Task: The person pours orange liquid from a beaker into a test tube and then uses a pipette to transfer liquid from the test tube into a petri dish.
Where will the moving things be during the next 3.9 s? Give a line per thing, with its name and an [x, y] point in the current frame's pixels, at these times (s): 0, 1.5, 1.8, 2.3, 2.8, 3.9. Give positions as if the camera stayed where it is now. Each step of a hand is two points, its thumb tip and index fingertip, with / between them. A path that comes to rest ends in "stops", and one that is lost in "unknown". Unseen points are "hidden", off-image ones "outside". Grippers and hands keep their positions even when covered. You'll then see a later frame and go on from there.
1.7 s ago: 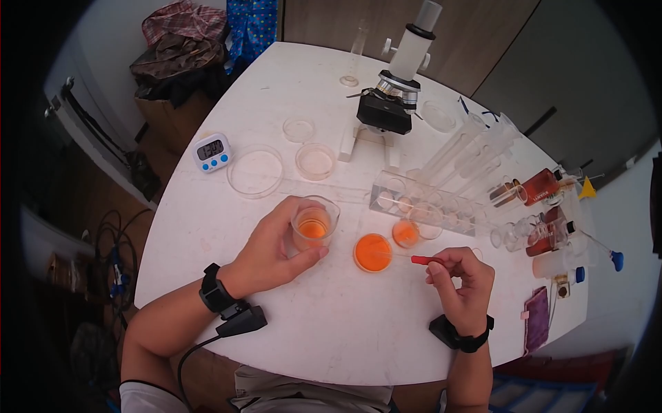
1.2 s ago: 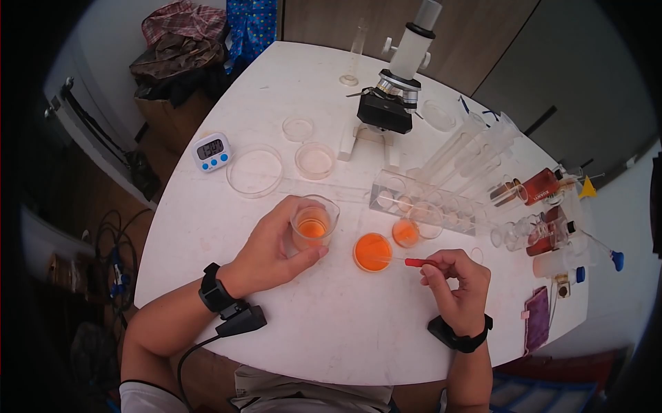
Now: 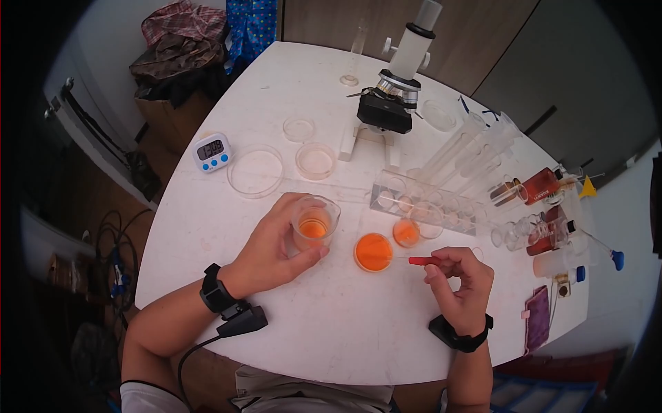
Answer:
glass dropper pipette with red bulb: [407, 259] [465, 234] [461, 233] [463, 231] [463, 231] [446, 245]
left hand: [323, 252]/[325, 211] [320, 252]/[317, 195] [319, 250]/[318, 192] [320, 251]/[322, 212] [322, 252]/[322, 214] unknown
right hand: [429, 267]/[434, 257] [488, 247]/[495, 242] [479, 247]/[489, 240] [479, 247]/[490, 239] [480, 248]/[491, 241] [466, 261]/[479, 251]

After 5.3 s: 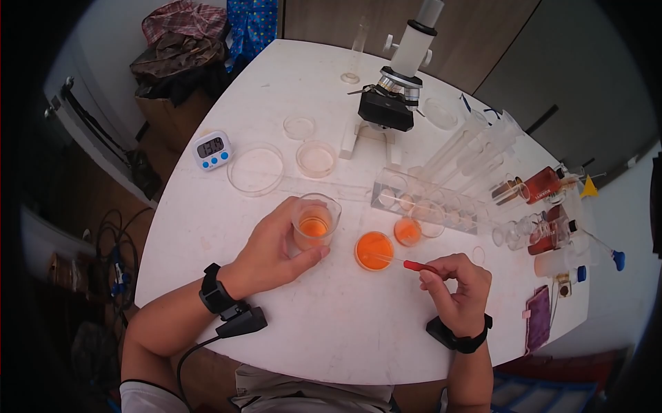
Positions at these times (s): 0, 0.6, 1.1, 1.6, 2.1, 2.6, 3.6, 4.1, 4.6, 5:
glass dropper pipette with red bulb: [400, 262] [396, 265] [401, 264] [459, 237] [459, 236] [466, 234] [462, 232] [462, 232] [468, 232] [470, 235]
right hand: [421, 273]/[428, 269] [418, 274]/[423, 269] [421, 273]/[428, 263] [478, 255]/[489, 242] [482, 248]/[488, 247] [486, 249]/[495, 245] [480, 248]/[489, 244] [478, 249]/[491, 243] [484, 246]/[495, 241] [487, 253]/[498, 246]

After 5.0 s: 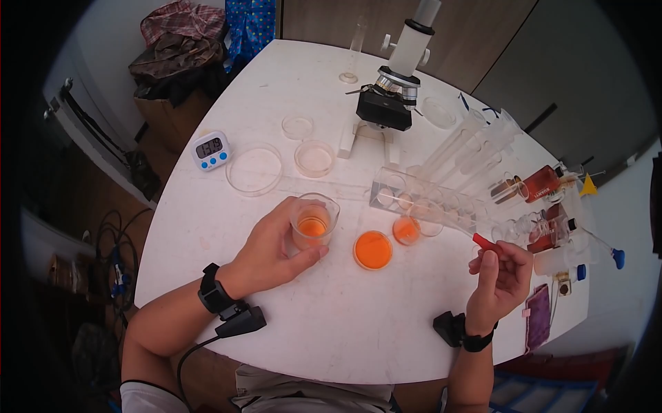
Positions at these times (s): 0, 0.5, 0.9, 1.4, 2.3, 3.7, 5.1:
glass dropper pipette with red bulb: [469, 233] [411, 256] [401, 259] [400, 261] [420, 255] [458, 235] [411, 258]
right hand: [485, 251]/[497, 245] [430, 271]/[440, 259] [421, 273]/[429, 264] [421, 273]/[426, 269] [437, 271]/[449, 260] [478, 251]/[487, 248] [431, 272]/[443, 261]

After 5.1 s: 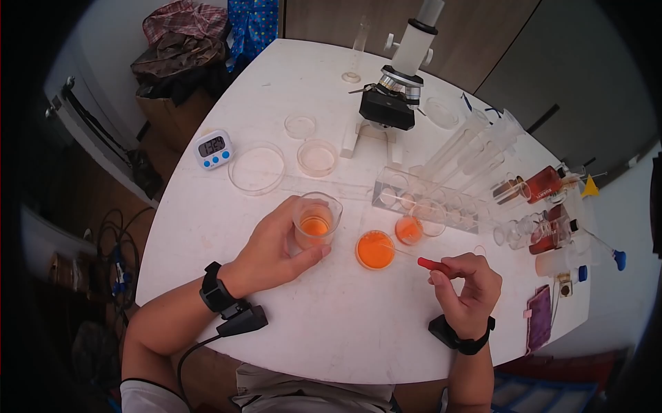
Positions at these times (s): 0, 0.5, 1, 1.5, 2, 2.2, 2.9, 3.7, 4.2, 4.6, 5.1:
glass dropper pipette with red bulb: [414, 258] [410, 262] [407, 264] [409, 264] [464, 237] [461, 235] [459, 236] [421, 255] [406, 263] [406, 264] [412, 261]
right hand: [434, 272]/[445, 261] [428, 273]/[435, 266] [427, 273]/[433, 269] [428, 274]/[436, 263] [482, 258]/[496, 251] [481, 252]/[491, 247] [479, 253]/[488, 250] [444, 269]/[455, 258] [427, 275]/[433, 268] [426, 275]/[432, 271] [430, 273]/[439, 265]

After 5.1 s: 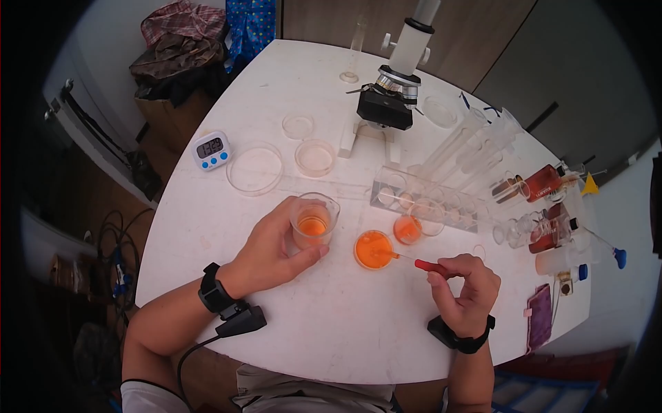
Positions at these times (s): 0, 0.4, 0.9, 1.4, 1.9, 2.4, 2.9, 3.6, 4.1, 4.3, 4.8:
glass dropper pipette with red bulb: [411, 260] [457, 244] [458, 235] [463, 235] [429, 255] [412, 255] stops
right hand: [428, 272]/[438, 264] [472, 264]/[487, 255] [478, 251]/[484, 248] [480, 255]/[493, 248] [451, 270]/[466, 258] [430, 270]/[439, 259] stops

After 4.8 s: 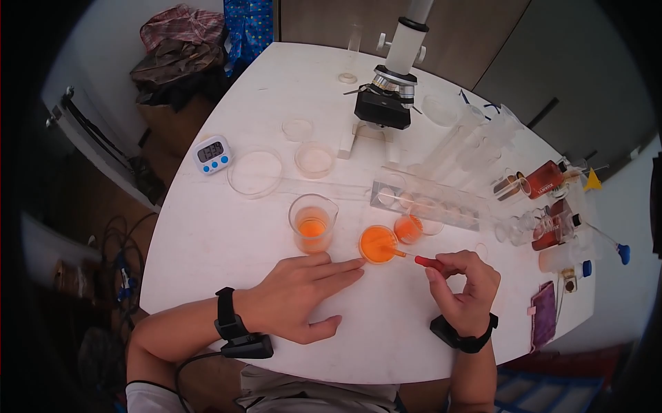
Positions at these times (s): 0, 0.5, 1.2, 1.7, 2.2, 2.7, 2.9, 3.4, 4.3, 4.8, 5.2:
glass dropper pipette with red bulb: [412, 257] [406, 257] [408, 256] [407, 254] [460, 241] [456, 237] [458, 237] [437, 249] [407, 259] stops
left hand: [330, 317]/[359, 271] [328, 312]/[320, 302] stops
right hand: [428, 270]/[437, 259] [426, 273]/[434, 262] [425, 270]/[435, 261] [424, 269]/[435, 259] [473, 263]/[490, 255] [473, 253]/[481, 255] [476, 253]/[484, 256] [454, 268]/[470, 257] [424, 271]/[432, 268] [422, 271]/[429, 268] [419, 273]/[428, 263]

